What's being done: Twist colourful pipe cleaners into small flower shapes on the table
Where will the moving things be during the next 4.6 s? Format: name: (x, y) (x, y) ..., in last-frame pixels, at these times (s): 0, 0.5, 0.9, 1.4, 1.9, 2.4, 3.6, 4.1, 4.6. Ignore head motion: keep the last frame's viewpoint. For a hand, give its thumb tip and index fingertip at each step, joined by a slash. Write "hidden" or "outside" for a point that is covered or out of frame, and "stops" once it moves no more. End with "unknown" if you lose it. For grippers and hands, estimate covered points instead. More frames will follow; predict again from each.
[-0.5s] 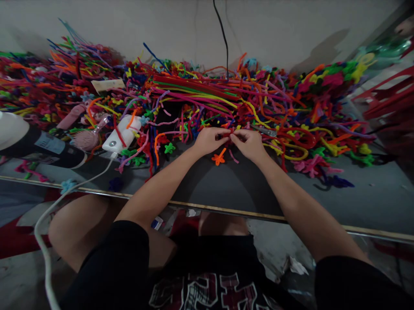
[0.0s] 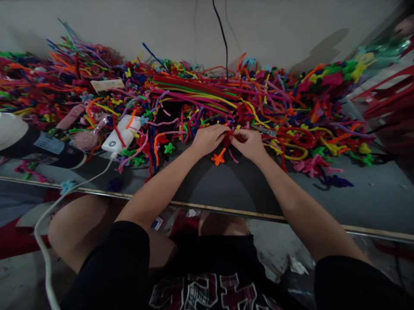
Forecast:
left hand: (223, 135)/(230, 130) (224, 135)/(233, 133) (220, 136)/(228, 138) (224, 141)/(222, 143) (225, 140)/(224, 147) (229, 132)/(230, 131) (228, 131)/(226, 137) (226, 126)/(227, 135) (227, 132)/(227, 133)

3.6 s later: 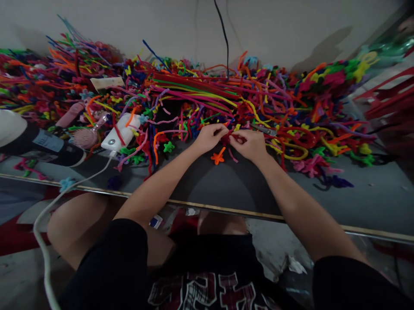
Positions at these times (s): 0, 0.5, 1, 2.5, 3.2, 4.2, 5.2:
left hand: (228, 130)/(226, 137) (226, 125)/(227, 134) (227, 131)/(227, 132) (230, 139)/(228, 141) (227, 133)/(229, 128) (224, 137)/(227, 133) (227, 132)/(229, 130)

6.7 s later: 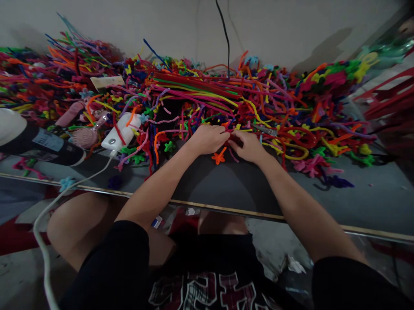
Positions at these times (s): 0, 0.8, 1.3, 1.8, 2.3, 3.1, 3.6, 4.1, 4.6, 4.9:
left hand: (226, 139)/(225, 140) (221, 134)/(230, 132) (226, 137)/(225, 137) (227, 134)/(226, 138) (228, 134)/(230, 132) (229, 135)/(231, 130) (227, 133)/(228, 131) (227, 134)/(227, 132) (227, 131)/(227, 132) (228, 129)/(227, 134)
right hand: (229, 142)/(230, 142) (231, 136)/(232, 141) (230, 140)/(228, 139) (232, 137)/(234, 138) (233, 136)/(235, 137) (232, 136)/(230, 136) (232, 137)/(229, 131) (232, 138)/(228, 132) (232, 135)/(230, 127) (233, 133)/(230, 134)

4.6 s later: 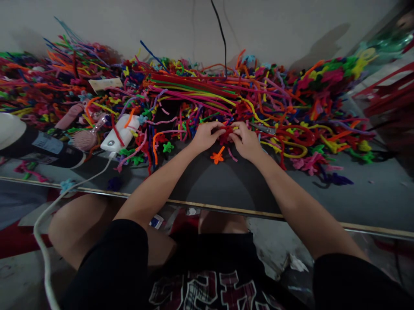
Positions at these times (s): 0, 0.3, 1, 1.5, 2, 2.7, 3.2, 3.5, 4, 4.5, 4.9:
red pipe cleaner flower: (228, 130) (229, 131) (228, 130) (230, 134) (226, 138) (224, 141) (222, 141) (223, 141) (229, 129) stops
left hand: (225, 130)/(225, 131) (226, 129)/(225, 133) (226, 128)/(228, 125) (227, 126)/(230, 133) (230, 126)/(234, 139) (230, 131)/(229, 148) (228, 136)/(227, 149) (227, 137)/(232, 145) (229, 129)/(232, 130) (229, 130)/(229, 132) (231, 131)/(227, 137)
right hand: (230, 134)/(228, 127) (231, 133)/(228, 134) (233, 129)/(228, 131) (233, 131)/(226, 131) (233, 136)/(224, 134) (229, 136)/(222, 136) (228, 136)/(222, 136) (230, 134)/(223, 135) (234, 129)/(230, 123) (232, 131)/(229, 126) (230, 132)/(228, 130)

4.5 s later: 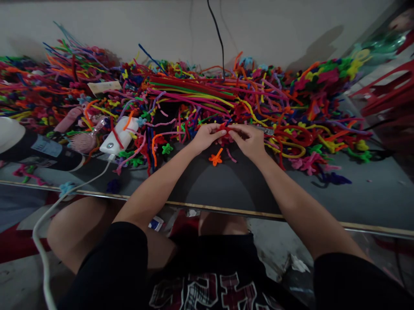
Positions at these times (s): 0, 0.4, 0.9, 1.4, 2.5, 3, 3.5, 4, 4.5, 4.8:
left hand: (228, 132)/(228, 133) (230, 132)/(226, 138) (232, 134)/(227, 141) (228, 129)/(227, 130) (228, 133)/(228, 136) (229, 132)/(228, 131) (228, 137)/(227, 139) (229, 137)/(226, 141) stops

